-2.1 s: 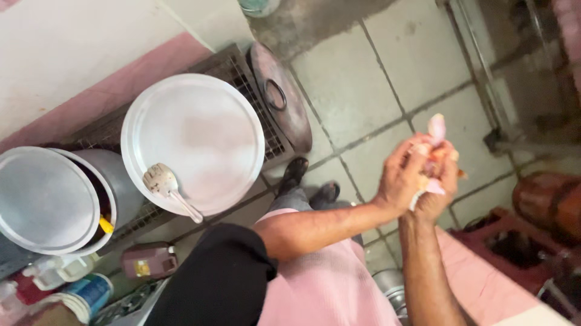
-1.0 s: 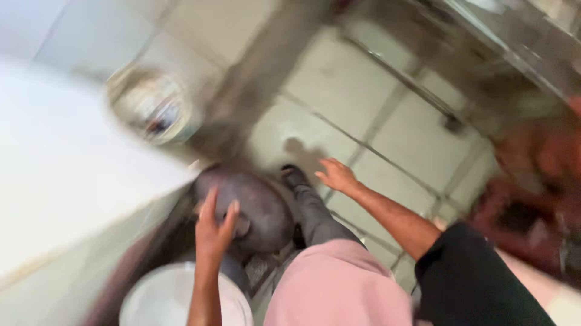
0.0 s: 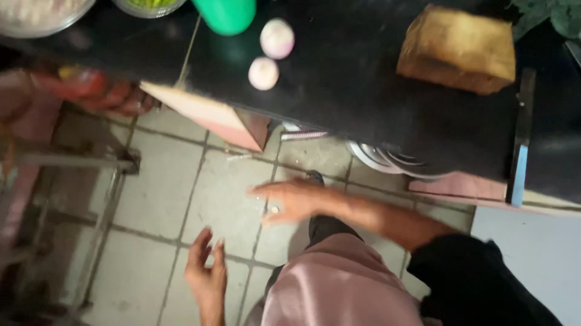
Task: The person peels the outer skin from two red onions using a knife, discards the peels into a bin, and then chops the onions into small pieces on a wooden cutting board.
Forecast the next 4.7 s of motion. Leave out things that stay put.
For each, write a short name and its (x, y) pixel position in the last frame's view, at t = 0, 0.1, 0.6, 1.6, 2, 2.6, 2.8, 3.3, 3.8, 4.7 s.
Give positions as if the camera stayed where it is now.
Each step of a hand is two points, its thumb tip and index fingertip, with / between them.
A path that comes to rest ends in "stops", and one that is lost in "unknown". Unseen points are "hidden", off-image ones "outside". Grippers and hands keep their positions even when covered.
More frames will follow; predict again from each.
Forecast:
knife with blue handle: (523, 136) (523, 136) outside (552, 123) (533, 100) (513, 84) (544, 96) (501, 105) (497, 92) (492, 97)
larger peeled red onion: (277, 38) (277, 38) (361, 6) (499, 36) (484, 45) (501, 32) (477, 40) (477, 46) (464, 56) (472, 62)
red onion half: hidden hidden hidden hidden hidden (550, 33) outside outside stops
wooden cutting board: (458, 50) (458, 50) (458, 50) (567, 50) (563, 45) stops
left hand: (222, 241)/(209, 230) (284, 161)/(273, 140) (395, 41)/outside (469, 79)/outside (476, 55)/(486, 22) (504, 49)/(520, 5) (467, 53)/(517, 20) (467, 48)/(504, 21) (461, 52)/(490, 42) (462, 61)/(473, 46)
right hand: (270, 199)/(253, 182) (346, 188)/(342, 169) (546, 198)/outside (522, 161)/(522, 162) (516, 140)/(531, 136) (494, 118)/(490, 120) (520, 123)/(521, 133) (490, 149)/(507, 147) (481, 128)/(492, 126) (474, 129)/(485, 128)

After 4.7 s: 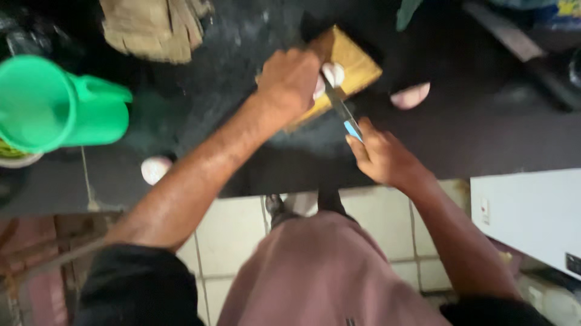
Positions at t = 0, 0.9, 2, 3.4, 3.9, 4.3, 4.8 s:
left hand: (309, 89)/(311, 74) (309, 86)/(311, 71) (304, 90)/(305, 79) (300, 90)/(300, 82) (302, 87)/(303, 69) (300, 93)/(296, 81) (300, 93)/(295, 80)
right hand: (346, 138)/(357, 130) (347, 141)/(357, 135) (352, 148)/(359, 142) (357, 153)/(364, 142) (349, 151)/(353, 140) (368, 155)/(370, 142) (367, 155)/(373, 143)

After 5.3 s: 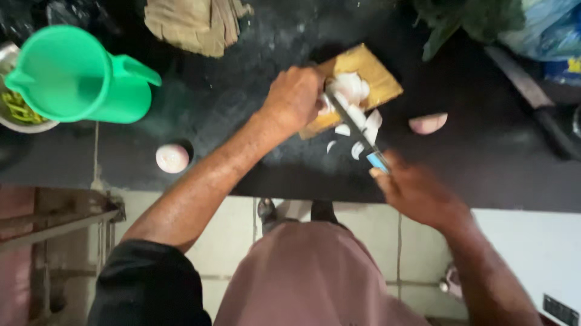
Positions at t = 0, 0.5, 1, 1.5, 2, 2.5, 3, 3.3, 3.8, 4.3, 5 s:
knife with blue handle: (356, 132) (347, 130) (343, 129) (343, 128) (332, 123) (415, 114) (385, 147) (385, 146) (394, 127) (357, 138) (341, 138)
larger peeled red onion: (340, 93) (338, 95) (339, 97) (343, 98) (352, 84) (414, 90) (397, 109) stops
red onion half: (428, 123) (428, 123) (428, 123) (428, 123) (428, 123) (428, 123) (450, 98) (462, 84) (325, 93) (314, 101) (314, 108)
wooden cutting board: (349, 90) (349, 90) (349, 90) (349, 90) (349, 90) (345, 92) (335, 103) stops
left hand: (317, 103)/(315, 93) (316, 102)/(315, 94) (315, 101)/(314, 97) (312, 97)/(314, 98) (323, 135)/(286, 57) (309, 135)/(297, 60) (454, 140)/(487, 99) (471, 99)/(482, 77) (319, 107)/(337, 81) (310, 103)/(317, 85) (300, 115)/(318, 88)
right hand: (378, 175)/(384, 165) (365, 172)/(367, 160) (359, 167)/(361, 156) (362, 172)/(361, 163) (348, 164)/(355, 155) (416, 156)/(425, 158) (392, 180)/(402, 158) (388, 178)/(397, 171) (400, 170)/(410, 168) (380, 189)/(393, 184) (356, 178)/(364, 167)

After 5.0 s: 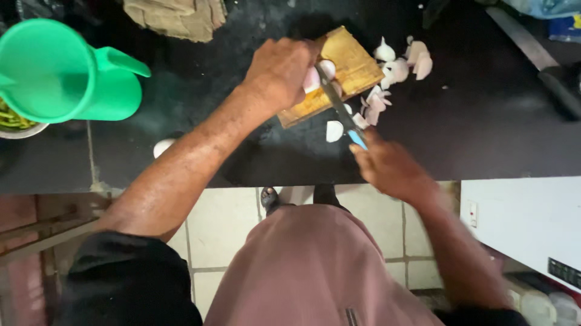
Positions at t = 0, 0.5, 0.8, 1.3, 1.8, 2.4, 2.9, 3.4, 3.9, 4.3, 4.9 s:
red onion half: (311, 79) (314, 79) (315, 77) (314, 79) (313, 80) (314, 76) (317, 70) (322, 74) (321, 78) (317, 80) (315, 76)
left hand: (297, 84)/(316, 54) (303, 81)/(314, 63) (303, 77)/(314, 59) (303, 78)/(310, 60) (302, 79)/(312, 58) (305, 73)/(311, 56) (309, 69)/(309, 46) (308, 77)/(311, 53) (302, 80)/(305, 67) (303, 79)/(300, 74) (301, 75)/(300, 71)
right hand: (356, 150)/(363, 139) (353, 150)/(359, 144) (362, 153)/(369, 147) (361, 153)/(361, 137) (359, 154)/(361, 145) (367, 156)/(367, 139) (358, 142)/(368, 133) (345, 143)/(349, 123) (349, 145)/(356, 139) (361, 151)/(367, 144) (362, 152)/(365, 142)

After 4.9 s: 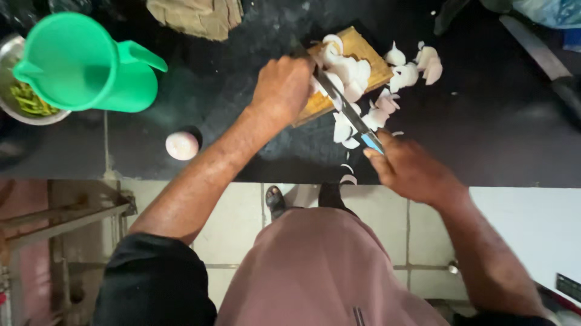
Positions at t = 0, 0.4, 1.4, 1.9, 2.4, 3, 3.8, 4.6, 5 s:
knife with blue handle: (349, 112) (342, 119) (328, 121) (349, 115) (400, 103) (369, 209) (414, 162) (482, 164) (419, 117)
red onion half: (320, 84) (318, 84) (345, 76) (371, 63) hidden hidden hidden hidden hidden
smaller peeled red onion: (182, 145) (182, 145) (182, 145) (182, 145) (182, 145) (182, 145) (182, 145) (223, 126) (268, 93)
wooden cutting board: (339, 75) (339, 75) (339, 75) (342, 76) (352, 87) stops
left hand: (306, 84)/(305, 79) (308, 87)/(303, 77) (302, 94)/(279, 54) (311, 121)/(285, 46) (327, 135)/(285, 90) (304, 190)/(298, 186) (375, 172)/(375, 157) (236, 147)/(219, 106) (269, 110)/(263, 76)
right hand: (364, 158)/(368, 148) (356, 153)/(360, 146) (350, 163)/(359, 155) (362, 160)/(372, 151) (411, 146)/(425, 144) (398, 238)/(403, 228) (441, 207)/(451, 208) (476, 191)/(477, 204) (412, 161)/(423, 166)

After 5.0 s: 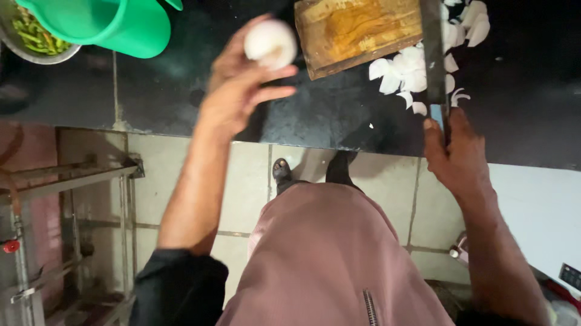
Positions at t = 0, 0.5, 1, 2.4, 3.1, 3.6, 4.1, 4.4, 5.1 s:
knife with blue handle: (436, 77) (402, 57) (369, 69) (377, 81) (382, 76) (384, 77) (376, 78) (376, 70) (367, 73)
smaller peeled red onion: (270, 43) (331, 36) (354, 36) (367, 47) (361, 39) (369, 35) stops
left hand: (270, 63)/(263, 23) (318, 57)/(312, 19) (332, 50)/(333, 8) (346, 64)/(355, 31) (336, 61)/(346, 26) (344, 54)/(350, 27) (337, 52)/(344, 28) (333, 50)/(338, 28) (341, 46)/(348, 21)
right hand: (424, 126)/(435, 132) (397, 111)/(404, 103) (383, 116)/(395, 103) (386, 122)/(395, 101) (391, 128)/(397, 113) (395, 123)/(399, 114) (390, 117)/(395, 113) (384, 124)/(383, 113) (389, 118)/(388, 108)

